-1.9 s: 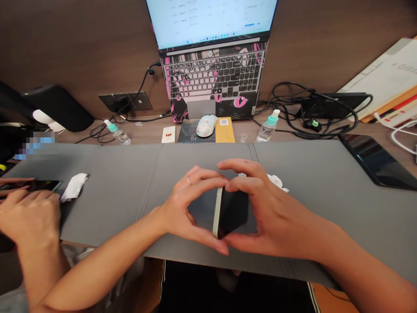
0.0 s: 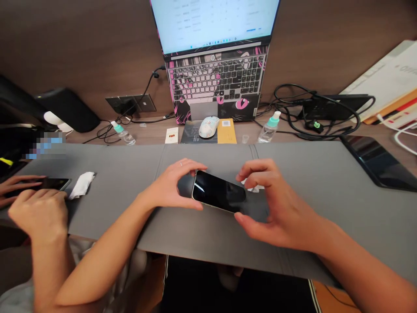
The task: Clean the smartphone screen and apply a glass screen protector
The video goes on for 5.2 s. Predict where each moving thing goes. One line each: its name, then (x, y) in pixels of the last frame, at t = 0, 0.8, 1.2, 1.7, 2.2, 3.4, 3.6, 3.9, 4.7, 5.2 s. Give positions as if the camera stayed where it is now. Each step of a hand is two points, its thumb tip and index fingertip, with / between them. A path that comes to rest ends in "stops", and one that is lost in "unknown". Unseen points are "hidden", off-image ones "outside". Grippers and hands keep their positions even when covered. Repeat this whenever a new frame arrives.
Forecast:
silver-edged smartphone: (220, 192) (227, 203) (222, 202) (222, 202) (222, 202) (217, 201) (218, 201) (215, 199) (218, 202) (223, 201)
glass screen protector: (240, 203) (240, 206) (254, 192) (215, 164) (212, 170) stops
crumpled white tissue: (254, 184) (254, 184) (254, 184) (253, 181) (242, 198) (238, 203) (255, 212) (235, 193) (247, 201) (249, 209)
left hand: (204, 210)/(208, 169) (242, 251)/(240, 194) (234, 232)/(237, 178) (202, 181)/(204, 158) (201, 179)/(209, 162) (207, 217)/(215, 185) (207, 218)/(214, 184) (207, 196)/(212, 184) (209, 203)/(213, 183) (202, 178)/(208, 178)
right hand: (242, 211)/(247, 189) (249, 221)/(266, 157) (222, 196)/(287, 141) (251, 179)/(243, 168) (246, 197)/(241, 200) (234, 239)/(223, 204) (249, 235)/(234, 213) (222, 218)/(220, 195) (233, 229)/(229, 200) (232, 240)/(232, 205)

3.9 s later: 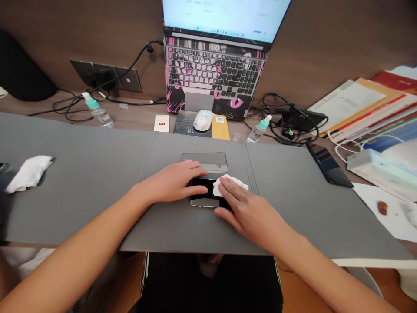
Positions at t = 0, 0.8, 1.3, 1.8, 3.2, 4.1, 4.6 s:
silver-edged smartphone: (212, 192) (216, 194) (221, 194) (221, 194) (223, 195) (214, 194) (216, 195)
crumpled white tissue: (229, 186) (240, 194) (241, 201) (201, 190) (215, 185) (234, 191) (246, 200)
left hand: (206, 189)/(208, 177) (208, 195)/(210, 177) (202, 170)/(206, 171) (200, 166)/(205, 168) (202, 213)/(219, 174) (204, 206)/(216, 178) (203, 206)/(215, 177)
right hand: (220, 210)/(217, 188) (230, 219)/(226, 193) (229, 230)/(228, 198) (168, 227)/(191, 187) (182, 219)/(201, 181) (228, 206)/(219, 188) (240, 217)/(233, 194)

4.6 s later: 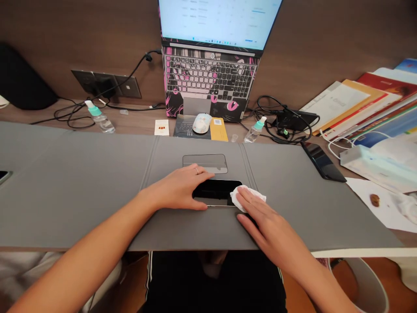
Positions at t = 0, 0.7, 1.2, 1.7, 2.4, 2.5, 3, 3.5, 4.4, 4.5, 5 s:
silver-edged smartphone: (217, 193) (218, 192) (220, 193) stops
crumpled white tissue: (246, 197) (246, 189) (254, 210) (213, 205) (249, 188) (253, 196) (243, 210) (207, 188) (265, 206) (267, 211) (261, 188)
left hand: (205, 205)/(216, 177) (207, 205)/(217, 174) (205, 173)/(215, 170) (203, 171)/(215, 170) (200, 172)/(217, 164) (200, 172)/(217, 165) (203, 169)/(206, 178) (197, 163)/(204, 171) (209, 192)/(209, 183) (208, 188)/(207, 184) (207, 183)/(206, 183)
right hand: (241, 213)/(233, 192) (230, 210)/(228, 186) (238, 236)/(235, 204) (197, 246)/(197, 203) (233, 205)/(228, 186) (238, 213)/(233, 191) (224, 233)/(221, 204) (189, 218)/(187, 188) (258, 217)/(239, 204) (259, 220)/(242, 207) (231, 204)/(230, 186)

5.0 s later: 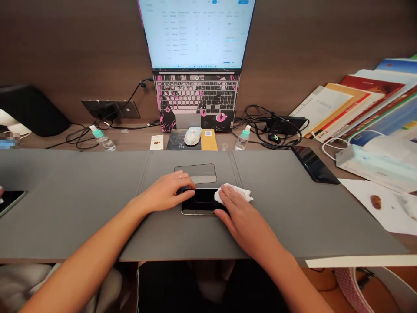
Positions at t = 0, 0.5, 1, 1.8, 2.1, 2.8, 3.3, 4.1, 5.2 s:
crumpled white tissue: (233, 194) (230, 197) (232, 196) (229, 185) (237, 183) (238, 170) stops
left hand: (194, 192)/(194, 193) (193, 192)/(195, 192) (194, 192)/(196, 193) (192, 185)/(198, 179) (188, 182)/(195, 168) (188, 184)/(191, 163) (189, 184)/(191, 163) (153, 143)/(176, 147) (203, 188)/(200, 159)
right hand: (218, 212)/(218, 194) (217, 215)/(218, 195) (220, 212)/(219, 194) (240, 184)/(226, 187) (240, 176)/(230, 184) (226, 173)/(216, 162) (216, 184)/(208, 157) (215, 183)/(207, 161) (205, 188)/(202, 157)

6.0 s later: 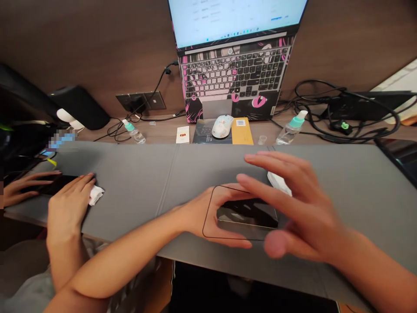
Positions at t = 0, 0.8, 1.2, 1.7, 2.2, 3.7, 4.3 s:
glass screen protector: (241, 213) (246, 221) (248, 219) (243, 221) (239, 216) (248, 201) (248, 205)
left hand: (252, 247)/(268, 194) (254, 259)/(275, 203) (252, 256)/(270, 201) (254, 259)/(266, 205) (252, 259)/(268, 203) (237, 218)/(248, 173) (236, 220)/(244, 184)
right hand: (264, 242)/(240, 178) (248, 270)/(229, 196) (265, 278)/(233, 190) (259, 273)/(232, 194) (264, 270)/(235, 191) (334, 253)/(294, 150) (273, 221)/(264, 176)

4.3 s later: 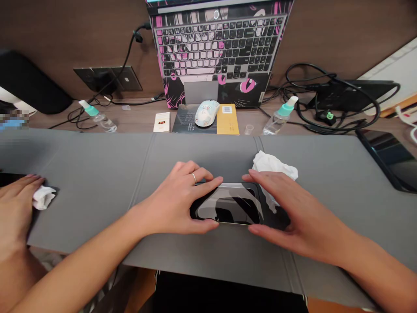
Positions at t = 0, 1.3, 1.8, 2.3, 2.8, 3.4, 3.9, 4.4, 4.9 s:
left hand: (215, 220)/(225, 179) (194, 218)/(202, 185) stops
right hand: (253, 219)/(247, 171) (250, 219)/(237, 178) (250, 219)/(239, 176) (250, 221)/(240, 174) (252, 221)/(241, 175) stops

